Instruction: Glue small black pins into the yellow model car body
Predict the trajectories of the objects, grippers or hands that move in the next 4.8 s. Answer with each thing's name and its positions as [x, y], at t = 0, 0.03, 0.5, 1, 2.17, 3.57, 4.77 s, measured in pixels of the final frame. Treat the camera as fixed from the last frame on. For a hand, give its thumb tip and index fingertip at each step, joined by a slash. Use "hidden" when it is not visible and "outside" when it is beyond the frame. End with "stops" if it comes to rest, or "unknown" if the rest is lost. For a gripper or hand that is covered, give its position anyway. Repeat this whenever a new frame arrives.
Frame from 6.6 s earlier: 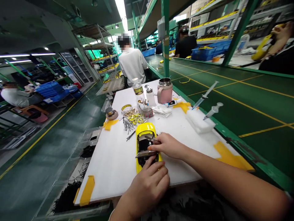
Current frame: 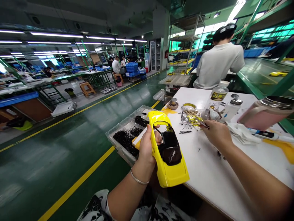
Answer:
yellow model car body: [168, 147] [168, 148] [167, 151] [168, 152] [165, 148] [168, 145] [183, 147]
metal tweezers: [202, 124] [202, 124] [201, 127] [199, 132] [199, 132] [201, 129] [254, 150]
left hand: [149, 122]/[159, 127] [149, 122]/[159, 128] [150, 122]/[159, 134] [151, 123]/[160, 135] [154, 128]/[159, 133] [158, 126]/[165, 134] [173, 130]/[174, 130]
right hand: [202, 125]/[202, 127] [201, 125]/[202, 127] [197, 129]/[198, 131] [194, 137]/[195, 138] [198, 139]/[201, 141] [186, 136]/[186, 137] [239, 150]/[237, 151]

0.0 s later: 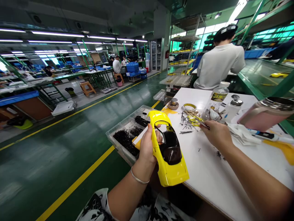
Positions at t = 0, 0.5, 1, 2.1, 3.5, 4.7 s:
yellow model car body: [168, 147] [167, 150] [168, 151] [165, 148] [168, 144] [183, 147]
metal tweezers: [202, 124] [201, 127] [200, 132] [199, 132] [201, 129] [254, 150]
left hand: [150, 122]/[159, 127] [151, 122]/[159, 134] [151, 123]/[160, 134] [154, 128]/[159, 133] [158, 126]/[165, 133] [173, 130]/[174, 130]
right hand: [201, 126]/[202, 128] [198, 129]/[198, 132] [194, 137]/[195, 138] [198, 139]/[201, 141] [187, 136]/[186, 137] [239, 150]/[237, 151]

